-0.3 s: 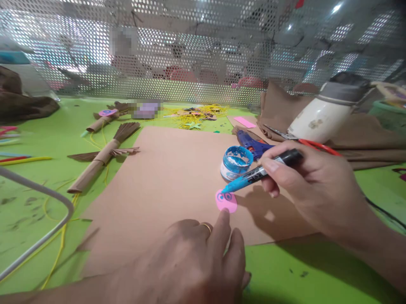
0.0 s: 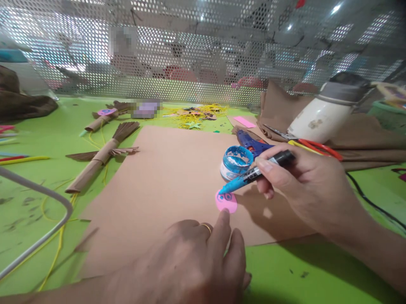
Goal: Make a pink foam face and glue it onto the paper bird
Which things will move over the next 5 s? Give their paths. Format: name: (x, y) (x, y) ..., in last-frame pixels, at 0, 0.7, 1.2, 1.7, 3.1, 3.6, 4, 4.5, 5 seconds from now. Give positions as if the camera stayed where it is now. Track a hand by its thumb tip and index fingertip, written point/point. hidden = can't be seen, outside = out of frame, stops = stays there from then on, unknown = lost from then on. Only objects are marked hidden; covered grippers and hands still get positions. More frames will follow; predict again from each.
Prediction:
blue and black marker pen: (256, 173) (262, 171) (258, 174) (264, 171) (262, 180) (270, 157) (276, 140) (275, 139) (273, 174)
left hand: (231, 263)/(232, 242) (231, 259)/(232, 242) (231, 260)/(232, 240) (242, 267)/(228, 245) (243, 266)/(231, 242) (241, 270)/(226, 249) unknown
right hand: (258, 162)/(261, 176) (263, 159)/(267, 175) (260, 164)/(264, 177) (270, 161)/(268, 171) (264, 167)/(262, 176) unknown

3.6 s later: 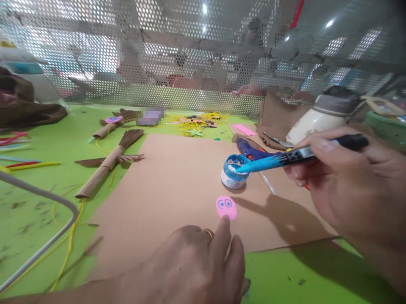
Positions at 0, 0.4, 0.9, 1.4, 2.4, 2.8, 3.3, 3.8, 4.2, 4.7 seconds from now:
blue and black marker pen: (267, 167) (272, 151) (271, 151) (269, 183) (254, 189) (258, 187) (256, 189) (265, 184) (262, 185) (259, 189)

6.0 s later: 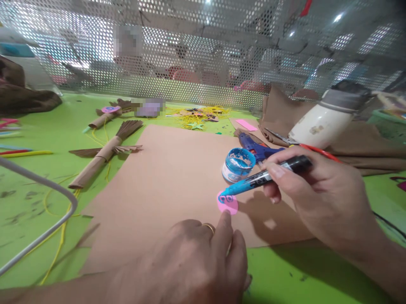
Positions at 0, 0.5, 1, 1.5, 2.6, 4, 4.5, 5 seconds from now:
left hand: (239, 260)/(230, 243) (234, 263)/(231, 241) (244, 262)/(228, 246) (239, 265)/(230, 243) (230, 262)/(231, 242) (227, 261)/(234, 241) (243, 263)/(233, 240) (237, 263)/(235, 240)

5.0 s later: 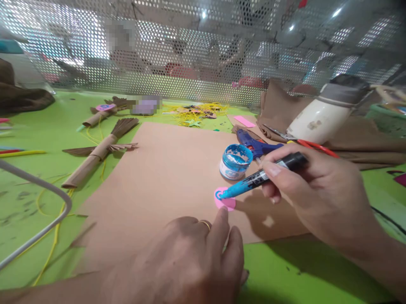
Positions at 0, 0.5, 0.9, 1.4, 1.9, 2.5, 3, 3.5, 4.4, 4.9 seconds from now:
blue and black marker pen: (263, 177) (261, 179) (267, 173) (262, 177) (270, 170) (262, 172) (260, 173) (263, 171) (264, 172) (264, 176)
right hand: (266, 164)/(262, 173) (263, 165)/(261, 173) (270, 161)/(267, 168) (264, 165)/(263, 175) (271, 160)/(268, 166) (265, 163)/(264, 171) stops

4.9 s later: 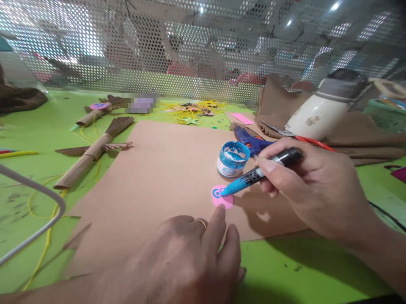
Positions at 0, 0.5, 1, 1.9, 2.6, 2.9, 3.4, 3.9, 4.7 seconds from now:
left hand: (232, 255)/(229, 235) (231, 255)/(229, 236) (235, 259)/(230, 237) (222, 254)/(230, 236) (224, 256)/(229, 238) (234, 259)/(228, 236) (228, 256)/(229, 236) (235, 258)/(227, 238) (233, 257)/(229, 238)
right hand: (261, 162)/(261, 170) (259, 162)/(259, 168) (269, 157)/(266, 164) (262, 162)/(261, 169) (264, 161)/(262, 170) (260, 163)/(260, 174) (262, 160)/(260, 170) stops

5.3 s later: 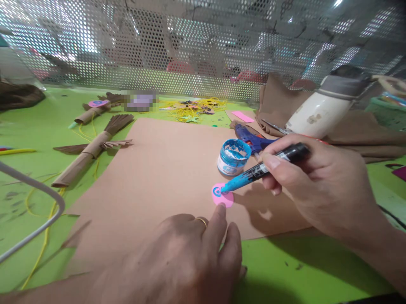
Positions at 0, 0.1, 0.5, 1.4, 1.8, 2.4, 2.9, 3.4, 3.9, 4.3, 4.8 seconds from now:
blue and black marker pen: (265, 169) (265, 171) (265, 171) (263, 167) (259, 169) (259, 168) (259, 168) (256, 169) (263, 167) (256, 169) (260, 167)
left hand: (234, 254)/(228, 236) (234, 256)/(229, 237) (234, 259)/(228, 238) (232, 255)/(230, 234) (219, 251)/(227, 236) (216, 249)/(227, 236) (220, 255)/(226, 241) (224, 254)/(229, 236) (232, 253)/(227, 237) (226, 257)/(228, 239) (215, 253)/(226, 236)
right hand: (266, 158)/(266, 169) (264, 159)/(264, 168) (264, 159)/(264, 169) (264, 157)/(263, 165) (260, 160)/(260, 167) (260, 159)/(261, 167) (263, 157)/(263, 168) (258, 160)/(258, 166) (264, 157)/(265, 168) (258, 159)/(258, 168) (262, 157)/(262, 167)

